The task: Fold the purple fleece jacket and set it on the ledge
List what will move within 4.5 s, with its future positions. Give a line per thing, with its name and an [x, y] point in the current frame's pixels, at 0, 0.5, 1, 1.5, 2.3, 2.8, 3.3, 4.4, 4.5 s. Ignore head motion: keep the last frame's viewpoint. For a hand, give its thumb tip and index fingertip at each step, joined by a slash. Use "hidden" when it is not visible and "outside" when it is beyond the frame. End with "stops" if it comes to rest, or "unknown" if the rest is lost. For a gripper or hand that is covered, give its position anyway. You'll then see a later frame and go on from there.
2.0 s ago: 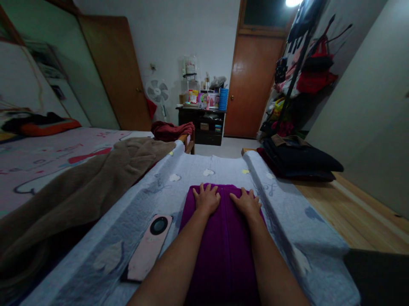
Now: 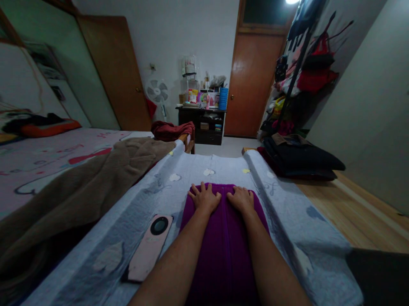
left hand: [218, 193]/[210, 185] [218, 192]/[210, 185] [218, 192]/[211, 182] [222, 195]/[223, 190] [222, 195]/[221, 188] [213, 187]/[208, 184] [218, 218]/[217, 206] [218, 223]/[218, 208] [218, 222]/[219, 210]
right hand: [229, 193]/[233, 188] [230, 193]/[240, 189] [226, 197]/[224, 191] [225, 194]/[226, 187] [224, 205]/[224, 193] [224, 205]/[224, 192] [224, 205]/[225, 192] [228, 230]/[225, 219] [227, 229]/[225, 219]

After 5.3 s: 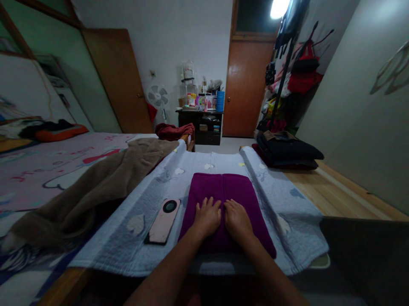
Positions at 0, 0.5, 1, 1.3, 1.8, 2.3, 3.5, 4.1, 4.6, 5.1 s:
left hand: [219, 211]/[220, 203] [220, 211]/[220, 203] [223, 213]/[220, 202] stops
right hand: [226, 211]/[222, 204] [222, 202]/[220, 194] [220, 194]/[218, 186] [219, 187]/[221, 178] [228, 202]/[224, 195] [231, 216]/[228, 207] [235, 201]/[233, 196] [226, 201]/[226, 192] [226, 200]/[226, 192] [245, 195]/[250, 189]

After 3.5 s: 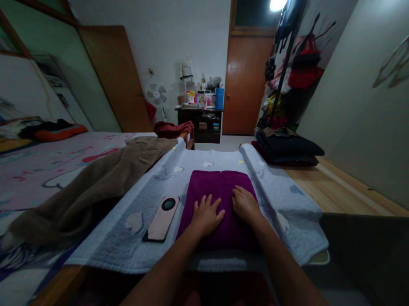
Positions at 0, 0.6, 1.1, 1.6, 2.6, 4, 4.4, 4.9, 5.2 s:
purple fleece jacket: [222, 205] [222, 205] [222, 205] [222, 206] [222, 175] [216, 191] [217, 197] [217, 203] [217, 204]
right hand: [234, 198]/[232, 193] [225, 198]/[225, 189] [225, 198]/[225, 189] [244, 192]/[249, 186] [248, 164]/[244, 164] [257, 198]/[252, 194] [244, 207]/[247, 195] [251, 217]/[250, 199] [239, 194]/[236, 181]

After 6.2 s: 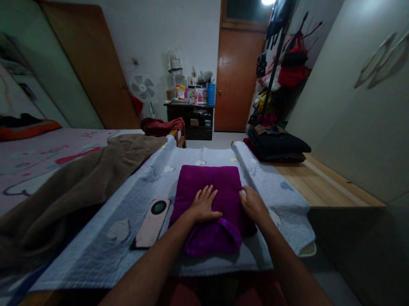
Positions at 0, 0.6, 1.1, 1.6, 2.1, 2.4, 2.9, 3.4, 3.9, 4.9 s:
right hand: [239, 192]/[238, 189] [220, 192]/[228, 180] [217, 174]/[215, 167] [218, 169]/[222, 167] [222, 185]/[227, 175] [225, 199]/[228, 186] [221, 203]/[218, 193] [227, 218]/[225, 202] [231, 196]/[225, 187] [210, 179]/[210, 170]

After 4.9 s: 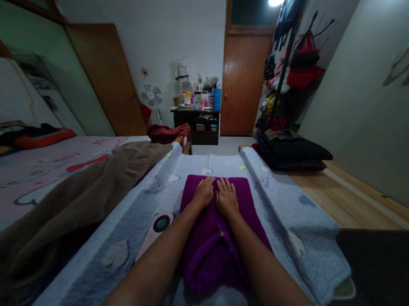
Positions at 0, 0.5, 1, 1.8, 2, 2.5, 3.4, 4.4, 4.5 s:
left hand: [211, 186]/[215, 180] [211, 182]/[212, 178] [190, 182]/[190, 177] [214, 180]/[216, 182] [213, 180]/[213, 182] [202, 175]/[204, 174] [208, 189]/[207, 182] [211, 235]/[202, 205] [211, 237]/[202, 205]

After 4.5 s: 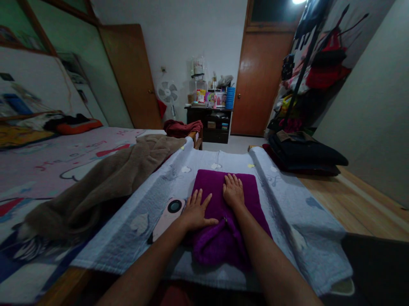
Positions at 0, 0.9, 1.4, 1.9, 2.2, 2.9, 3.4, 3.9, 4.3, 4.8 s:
right hand: [225, 185]/[225, 176] [230, 209]/[228, 198] [229, 212]/[229, 200] [232, 223]/[231, 206] [237, 228]/[235, 210] [231, 209]/[229, 204] [229, 218]/[229, 206] [230, 228]/[232, 209] [234, 236]/[237, 213] [247, 242]/[246, 221]

